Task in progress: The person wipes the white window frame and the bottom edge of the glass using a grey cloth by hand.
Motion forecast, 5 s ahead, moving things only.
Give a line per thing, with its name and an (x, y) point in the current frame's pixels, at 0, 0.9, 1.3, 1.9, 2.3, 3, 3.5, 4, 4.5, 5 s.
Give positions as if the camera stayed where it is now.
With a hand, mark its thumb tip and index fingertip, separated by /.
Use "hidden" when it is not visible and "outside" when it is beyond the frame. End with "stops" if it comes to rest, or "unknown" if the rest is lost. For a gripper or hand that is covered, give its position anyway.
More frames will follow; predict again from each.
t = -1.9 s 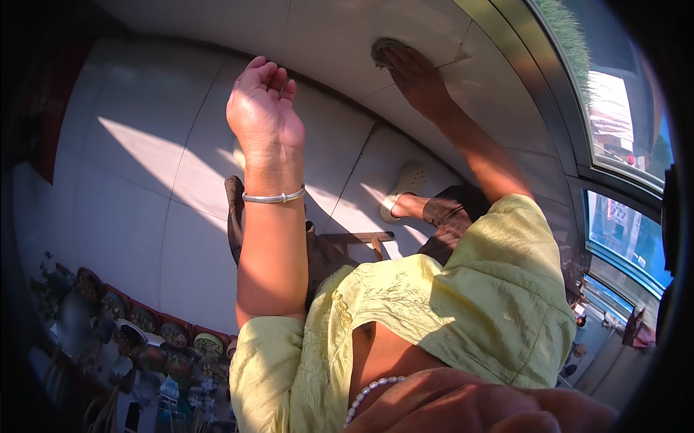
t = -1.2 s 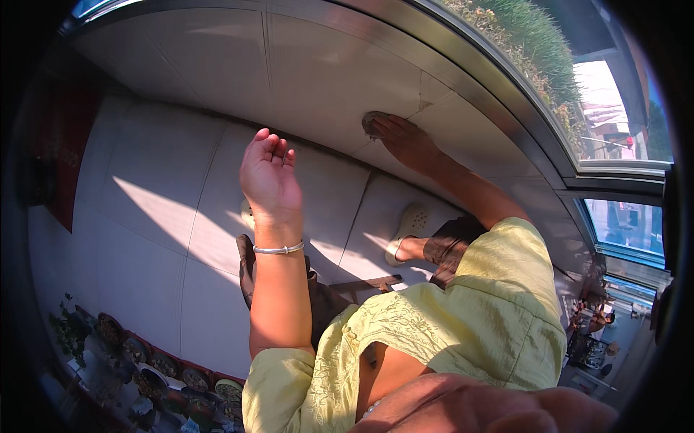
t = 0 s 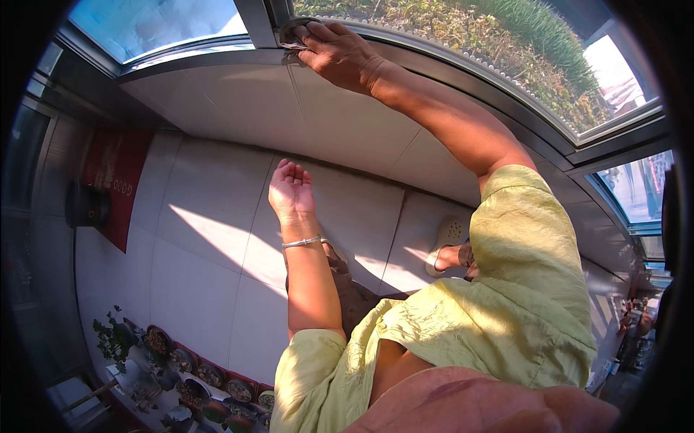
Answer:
grey cloth: (294, 36) (523, 113) (535, 123) (467, 84) (273, 42) (449, 98) (264, 62) (532, 143) (594, 152) (558, 171)
left hand: (284, 165)/(284, 159) (291, 159)/(292, 154) (299, 153)/(303, 150) (332, 150)/(333, 145) (305, 155)/(305, 150) (304, 157)/(305, 151) (290, 158)/(291, 152) (296, 157)/(297, 152) (310, 146)/(316, 144) (315, 174)/(315, 170)
right hand: (319, 57)/(310, 53) (516, 126)/(525, 112) (531, 136)/(539, 123) (468, 100)/(466, 85) (293, 56)/(287, 47) (458, 114)/(449, 109) (288, 78)/(286, 72) (528, 164)/(526, 150) (602, 155)/(610, 151) (554, 177)/(567, 172)

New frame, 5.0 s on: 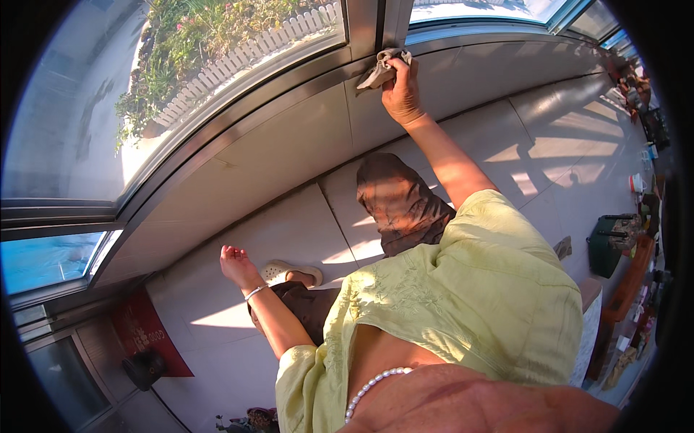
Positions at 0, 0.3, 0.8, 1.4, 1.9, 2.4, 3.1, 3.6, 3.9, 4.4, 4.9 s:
grey cloth: (382, 68) (391, 65) outside outside hidden hidden (268, 86) (317, 56) (321, 60) (327, 59) (212, 130)
left hand: (225, 249)/(224, 246) (241, 305)/(231, 303) (251, 311)/(239, 314) (256, 318)/(249, 320) (256, 313)/(249, 315) (255, 314)/(249, 316) (255, 313)/(248, 314) (254, 314)/(248, 316) (255, 310)/(248, 311) (259, 324)/(251, 325) (259, 247)/(251, 243)
right hand: (387, 74)/(389, 59) (396, 65)/(398, 50) outside (331, 7)/outside outside unknown

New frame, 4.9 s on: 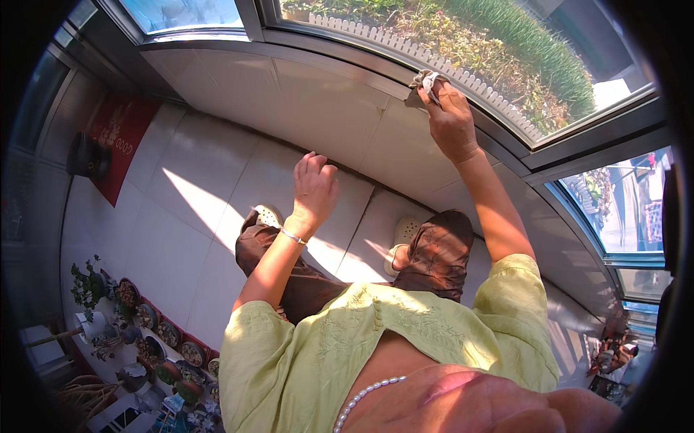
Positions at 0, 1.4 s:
grey cloth: (425, 87) (259, 66)
left hand: (332, 181)/(331, 171) (319, 174)/(317, 163)
right hand: (432, 103)/(423, 90) (269, 73)/(265, 68)

